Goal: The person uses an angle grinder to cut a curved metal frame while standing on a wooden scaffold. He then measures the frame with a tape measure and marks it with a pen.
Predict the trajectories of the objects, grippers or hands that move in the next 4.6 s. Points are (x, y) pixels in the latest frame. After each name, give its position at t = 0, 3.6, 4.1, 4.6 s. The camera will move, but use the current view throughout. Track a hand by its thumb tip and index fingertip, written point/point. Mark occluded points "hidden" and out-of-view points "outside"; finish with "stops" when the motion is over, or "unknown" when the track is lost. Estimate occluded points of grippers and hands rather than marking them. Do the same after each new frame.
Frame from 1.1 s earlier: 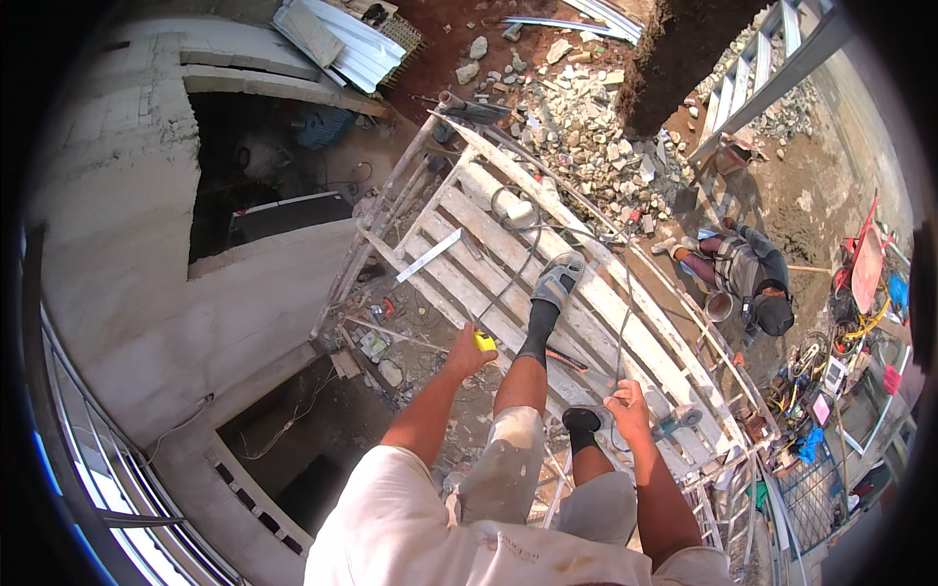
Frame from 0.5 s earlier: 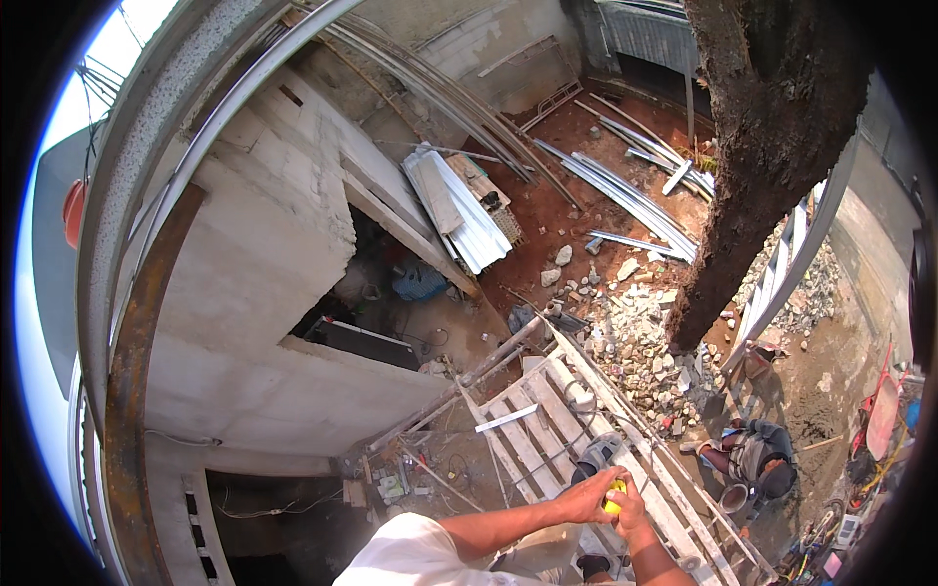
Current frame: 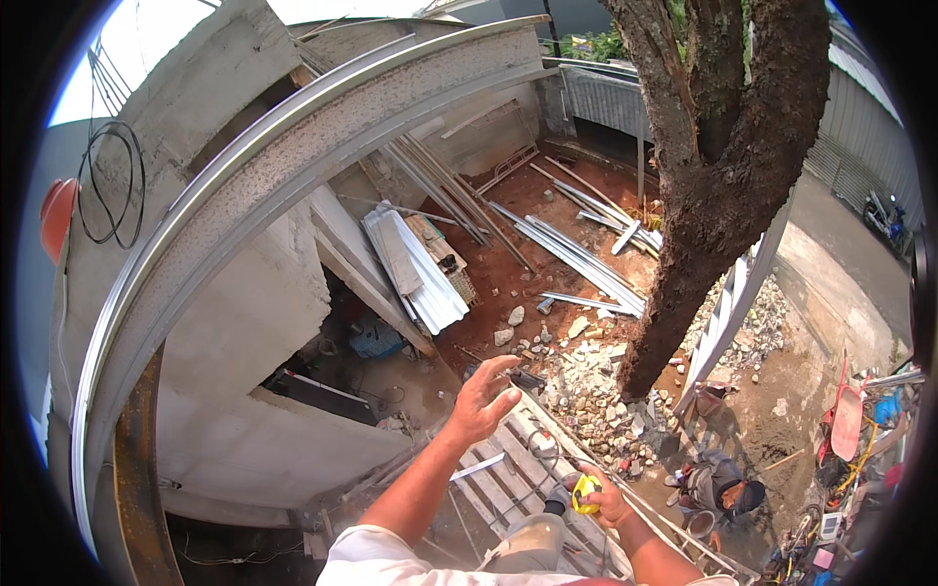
yellow tape measure: (586, 494) (574, 511) (585, 507) (570, 502)
right hand: (584, 502)/(581, 471) (563, 523)/(575, 511) (574, 519)/(587, 506) (560, 518)/(573, 500)

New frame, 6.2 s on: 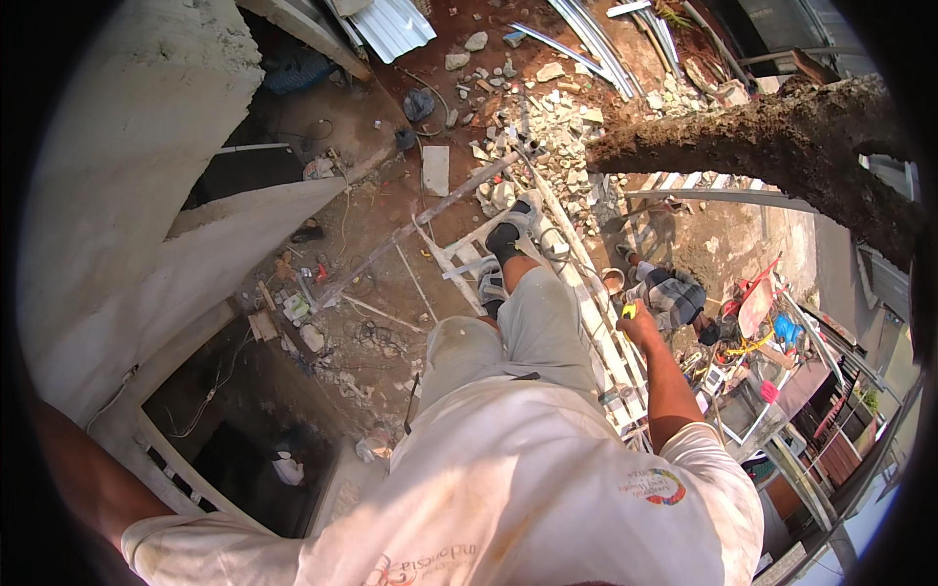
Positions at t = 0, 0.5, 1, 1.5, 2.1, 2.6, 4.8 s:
yellow tape measure: (629, 312) (621, 274) (643, 232) (625, 238) (632, 198) (656, 197) (630, 200)
right hand: (617, 324)/(630, 305) (612, 290)/(621, 270) (634, 249)/(643, 230) (614, 252)/(628, 230) (617, 212)/(636, 192) (643, 206)/(660, 189) (622, 217)/(628, 196)

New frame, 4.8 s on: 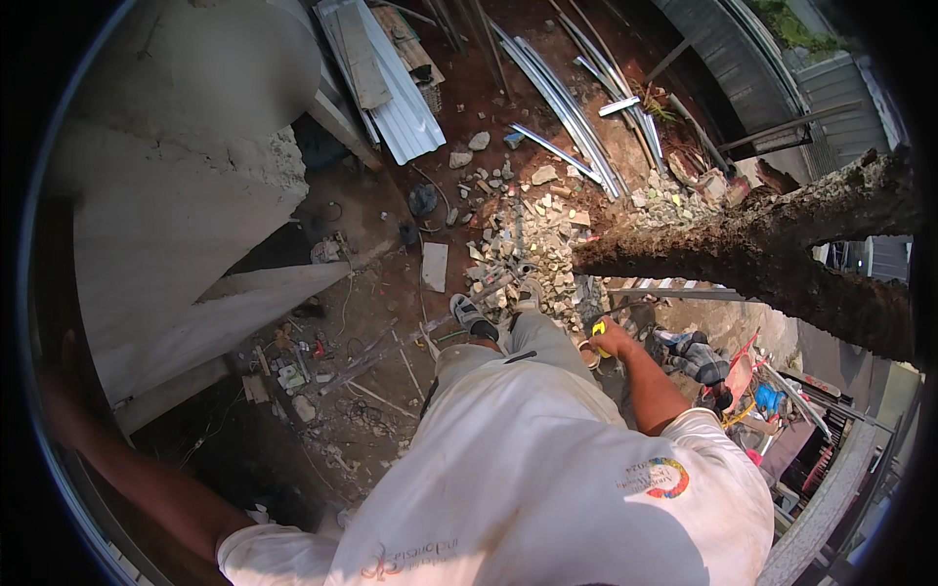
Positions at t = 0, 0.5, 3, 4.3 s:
yellow tape measure: (598, 328) (595, 282) (437, 293) (501, 205)
right hand: (590, 343)/(597, 324) (583, 298)/(598, 276) unknown

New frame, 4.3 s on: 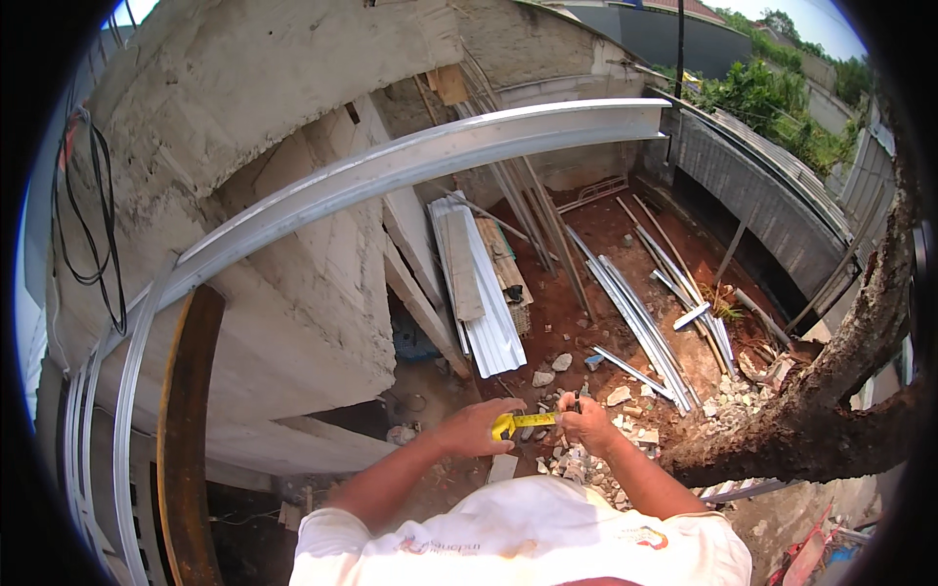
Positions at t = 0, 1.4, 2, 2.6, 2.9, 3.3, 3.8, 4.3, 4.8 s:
yellow tape measure: (504, 426) (366, 191) (368, 190) (375, 184) (364, 190) stops
black marking pen: (576, 403) (667, 119) (667, 118) (682, 124) (655, 100) (637, 91) stops
left hand: (509, 447)/(522, 404) (371, 201)/(390, 158) (376, 197)/(395, 155) (375, 195)/(394, 154) (371, 200)/(392, 158) stops
right hand: (559, 418)/(566, 413) (648, 108)/(645, 114) (647, 105)/(646, 113) (672, 110)/(655, 119) (638, 91)/(633, 100) (620, 100)/(620, 98) stops

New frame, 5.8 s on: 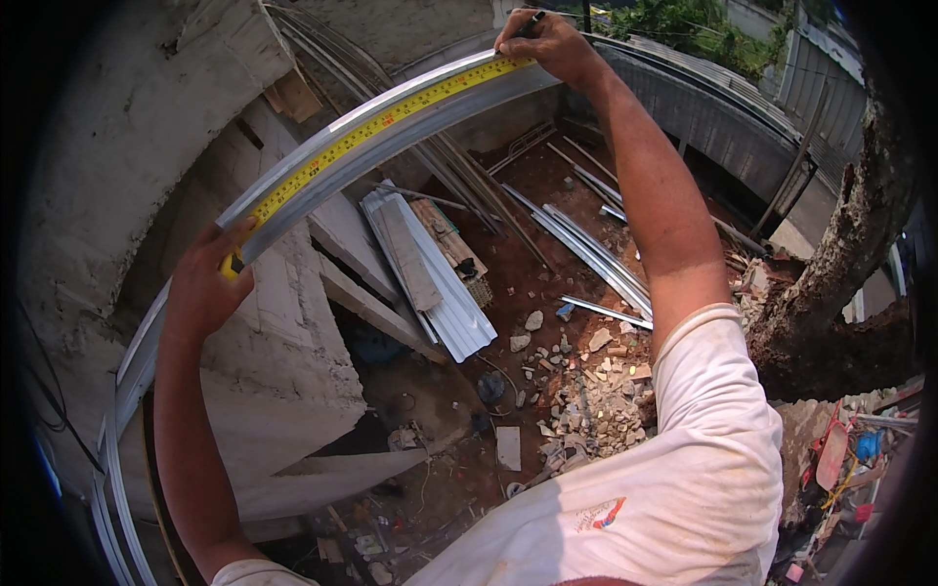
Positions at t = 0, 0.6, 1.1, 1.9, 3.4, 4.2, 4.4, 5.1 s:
yellow tape measure: (232, 265) (233, 264) (241, 287) (277, 318) (251, 292) (288, 323) (333, 372) (433, 544)
black marking pen: (525, 26) (528, 27) (603, 80) (542, 122) (543, 82) stops
left hand: (241, 275)/(247, 218) (241, 275)/(247, 217) (251, 294)/(256, 237) (285, 327)/(291, 270) (257, 305)/(268, 250) (302, 334)/(305, 287) (344, 381)/(347, 340) (444, 544)/(438, 528)
right hand: (508, 49)/(509, 43) (506, 49)/(508, 43) (582, 74)/(583, 76) (523, 118)/(526, 118) (514, 94)/(521, 92) stops

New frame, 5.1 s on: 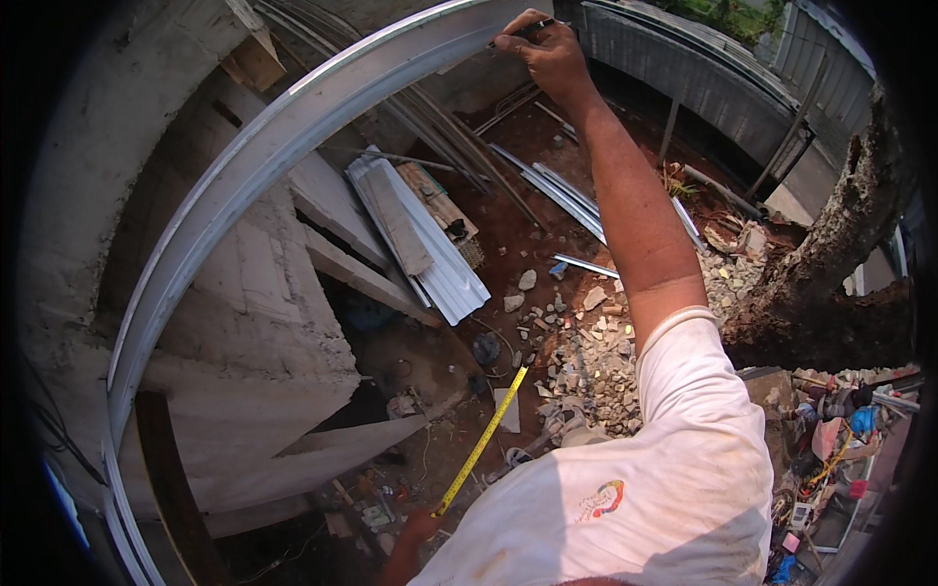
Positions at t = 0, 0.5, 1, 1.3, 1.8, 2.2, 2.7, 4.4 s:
yellow tape measure: (435, 517) (433, 521) (437, 516) (447, 502) (466, 473) (430, 468) (464, 409) (556, 515)
black marking pen: (531, 29) (530, 30) (559, 39) (586, 271) (535, 356) (511, 414) hidden hidden
left hand: (445, 517)/(439, 500) (445, 521)/(438, 507) (449, 516)/(444, 501) (460, 503)/(441, 470) (479, 481)/(452, 438) (447, 467)/(408, 440) (447, 413)/(431, 390) unknown
right hand: (494, 41)/(502, 40) (495, 42)/(503, 40) (529, 43)/(533, 47) (572, 274)/(573, 273) (518, 358)/(522, 359) (494, 423)/(495, 418) (470, 412)/(463, 415) (558, 515)/(550, 507)

